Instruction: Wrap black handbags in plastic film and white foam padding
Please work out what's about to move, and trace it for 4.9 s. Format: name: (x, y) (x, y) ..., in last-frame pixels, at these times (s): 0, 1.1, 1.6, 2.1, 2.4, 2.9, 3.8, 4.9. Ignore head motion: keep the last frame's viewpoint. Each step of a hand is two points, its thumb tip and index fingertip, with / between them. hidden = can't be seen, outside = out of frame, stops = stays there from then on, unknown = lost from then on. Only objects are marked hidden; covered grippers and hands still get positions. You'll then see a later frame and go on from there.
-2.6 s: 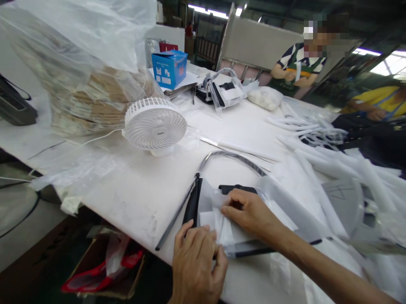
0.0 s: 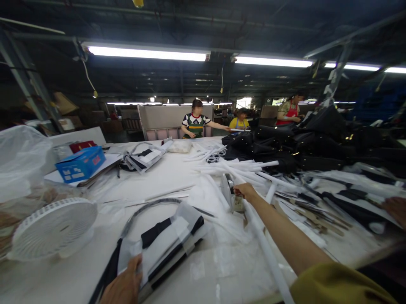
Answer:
black handbag wrapped in film and foam: (159, 249) hidden hidden (159, 250) (156, 250) (153, 250) (151, 245) hidden
strip of clear tape: hidden hidden hidden (222, 202) (139, 249) (128, 261) (141, 253) (136, 260)

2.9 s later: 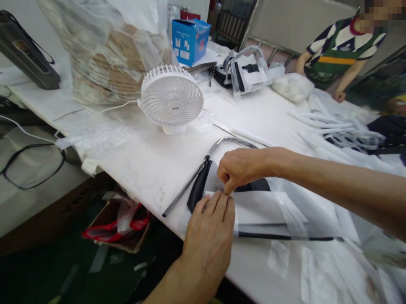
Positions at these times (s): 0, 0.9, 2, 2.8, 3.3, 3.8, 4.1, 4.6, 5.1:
black handbag wrapped in film and foam: (255, 207) (255, 200) hidden (260, 210) (264, 215) (264, 212) (276, 203) (271, 219) (279, 228)
strip of clear tape: (221, 187) (225, 183) (228, 193) hidden hidden hidden hidden hidden hidden
right hand: (229, 192)/(234, 188) (225, 170)/(228, 165) (225, 195)/(223, 172) (273, 238)/(279, 207) (344, 219)/(331, 193) (315, 218)/(300, 216) (348, 236)/(337, 203) (317, 243)/(308, 211) outside

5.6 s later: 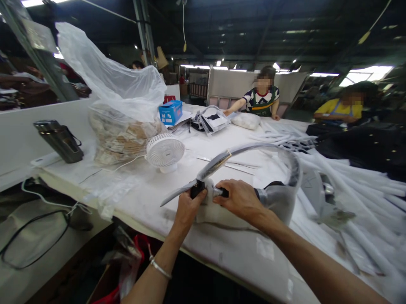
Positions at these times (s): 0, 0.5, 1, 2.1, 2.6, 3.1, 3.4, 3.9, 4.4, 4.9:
black handbag wrapped in film and foam: (240, 207) (243, 208) (246, 207) (243, 209) (240, 212) (244, 213) (238, 207) (234, 219) stops
left hand: (205, 190)/(202, 185) (197, 214)/(195, 201) (215, 185)/(212, 188) (211, 190)/(208, 190) (216, 190)/(212, 183) (233, 185)/(228, 181) (221, 211)/(224, 186) (218, 206)/(216, 189) (219, 246)/(215, 206) (240, 253)/(243, 214)
right hand: (215, 199)/(217, 191) (215, 200)/(217, 188) (215, 201)/(220, 186) (216, 207)/(215, 192) (257, 187)/(258, 184) unknown

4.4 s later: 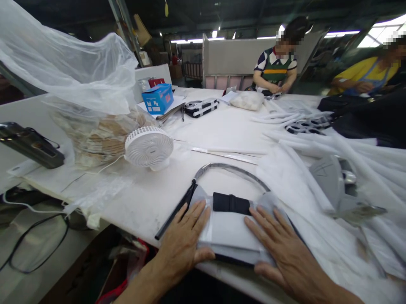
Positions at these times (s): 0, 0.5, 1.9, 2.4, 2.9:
black handbag wrapped in film and foam: (231, 225) (234, 226) (237, 230) (234, 226) (235, 226)
left hand: (216, 262)/(211, 211) (241, 269)/(244, 223) (198, 235)/(204, 213) (194, 225)/(205, 209) (193, 229)/(203, 206)
right hand: (256, 266)/(246, 223) (255, 265)/(246, 225) (280, 232)/(263, 211) (276, 229)/(267, 211) (279, 227)/(278, 219)

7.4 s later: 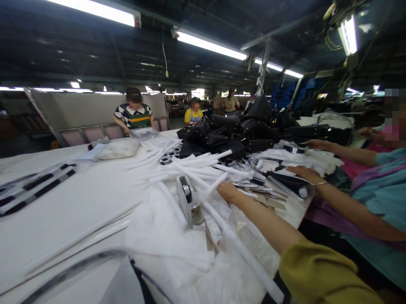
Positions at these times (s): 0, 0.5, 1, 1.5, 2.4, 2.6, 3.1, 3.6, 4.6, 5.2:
paper hang tag with string: hidden (227, 169) (186, 259) hidden hidden hidden hidden hidden hidden hidden

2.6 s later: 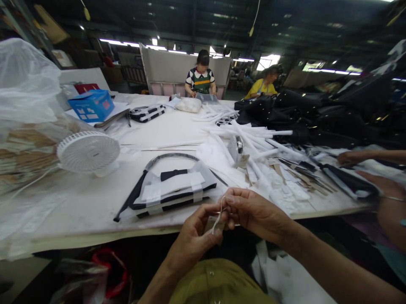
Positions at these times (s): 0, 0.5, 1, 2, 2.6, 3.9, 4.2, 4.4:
black handbag wrapped in film and foam: (174, 186) (174, 186) (174, 186) (174, 186) (174, 186) (205, 202) (210, 202) (210, 200)
paper hang tag with string: (214, 225) (201, 232) (189, 236) (174, 228) (132, 219) hidden hidden hidden
left hand: (223, 228)/(224, 214) (205, 210)/(204, 217) (188, 214)/(188, 218) (178, 212)/(185, 222) (139, 197)/(149, 205) (143, 174)/(149, 169) (147, 174)/(154, 170) (145, 174)/(149, 175)
right hand: (227, 200)/(224, 208) (224, 206)/(224, 207) (211, 225)/(215, 224) (183, 213)/(190, 218) (142, 176)/(145, 180) (148, 171)/(153, 169) stops

